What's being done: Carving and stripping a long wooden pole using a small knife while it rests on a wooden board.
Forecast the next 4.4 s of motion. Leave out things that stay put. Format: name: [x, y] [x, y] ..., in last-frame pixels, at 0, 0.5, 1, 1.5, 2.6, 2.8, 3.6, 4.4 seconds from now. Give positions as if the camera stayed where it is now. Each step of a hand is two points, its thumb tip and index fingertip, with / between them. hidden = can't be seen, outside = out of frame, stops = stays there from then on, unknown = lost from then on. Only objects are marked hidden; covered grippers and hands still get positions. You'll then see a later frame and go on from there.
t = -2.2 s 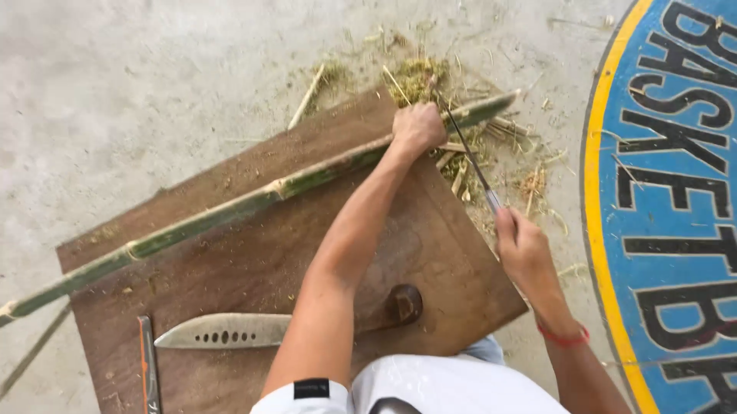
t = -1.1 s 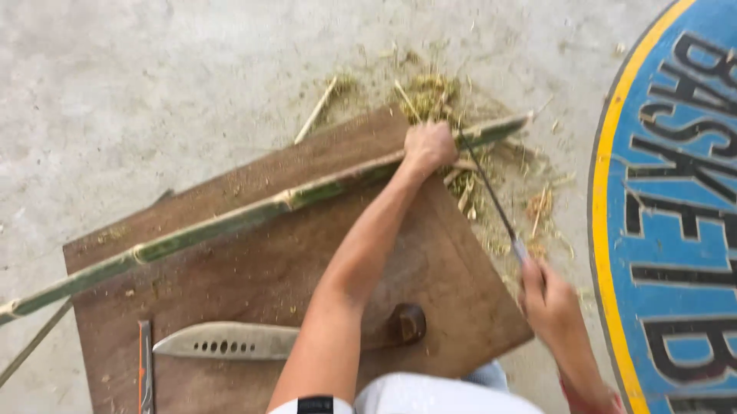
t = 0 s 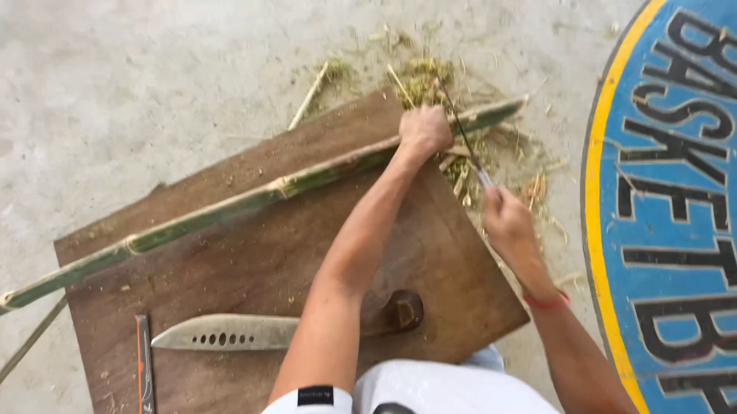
small thin saw knife with silver handle: [472, 154] [476, 160] [483, 174] [486, 179] [476, 158] [470, 147] [497, 192] [463, 146]
right hand: [489, 190]/[489, 203] [494, 195]/[494, 211] [505, 213]/[500, 233] [511, 224]/[510, 240] [497, 198]/[497, 218] [488, 178]/[487, 189] [519, 242]/[512, 263] [478, 166]/[478, 188]

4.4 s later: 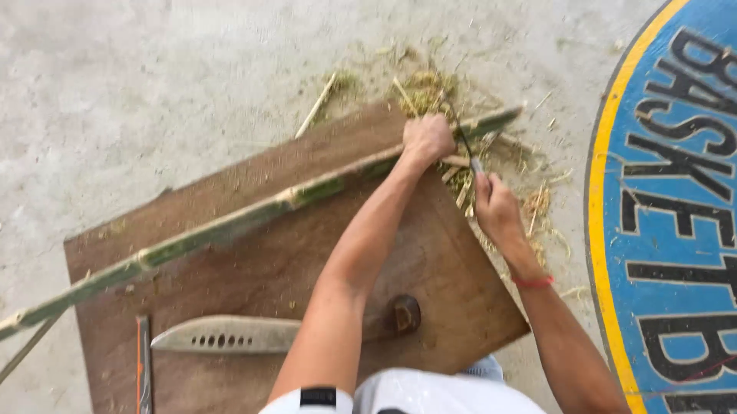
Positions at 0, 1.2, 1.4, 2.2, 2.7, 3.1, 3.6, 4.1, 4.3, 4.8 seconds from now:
long green bamboo pole: [278, 205] [284, 194] [279, 197] [280, 197] [278, 198] [280, 202] [278, 202] [275, 194] stops
small thin saw knife with silver handle: [468, 148] [473, 143] [471, 140] [467, 137] [471, 146] [470, 143] [469, 142] [467, 142] [477, 162] [471, 147]
left hand: [446, 140]/[440, 133] [451, 136]/[446, 134] [447, 138]/[442, 138] [446, 139]/[441, 138] [458, 161]/[441, 144] [461, 169]/[433, 142] [439, 125]/[437, 128] stops
right hand: [482, 169]/[482, 190] [484, 188]/[483, 209] [495, 187]/[495, 201] [481, 172]/[477, 191] [487, 177]/[488, 199] [487, 175]/[484, 196] [488, 173]/[485, 194] [487, 175]/[482, 195] [500, 201]/[495, 224] [488, 180]/[484, 199]

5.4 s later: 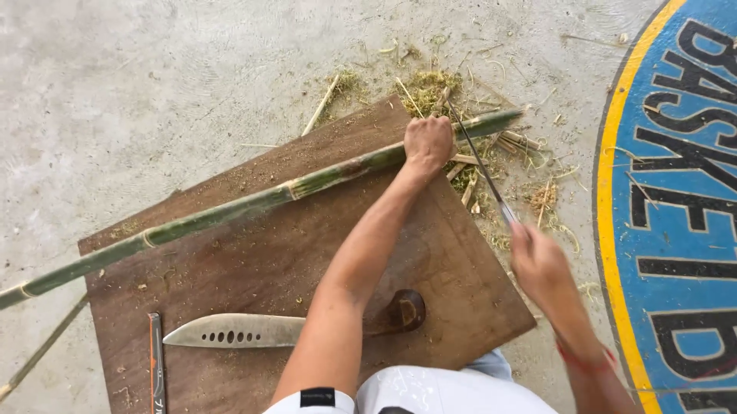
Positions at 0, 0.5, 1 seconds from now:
small thin saw knife with silver handle: [491, 184] [488, 174] [483, 167]
right hand: [514, 226]/[508, 243] [516, 222]/[513, 239] [506, 210]/[503, 223]

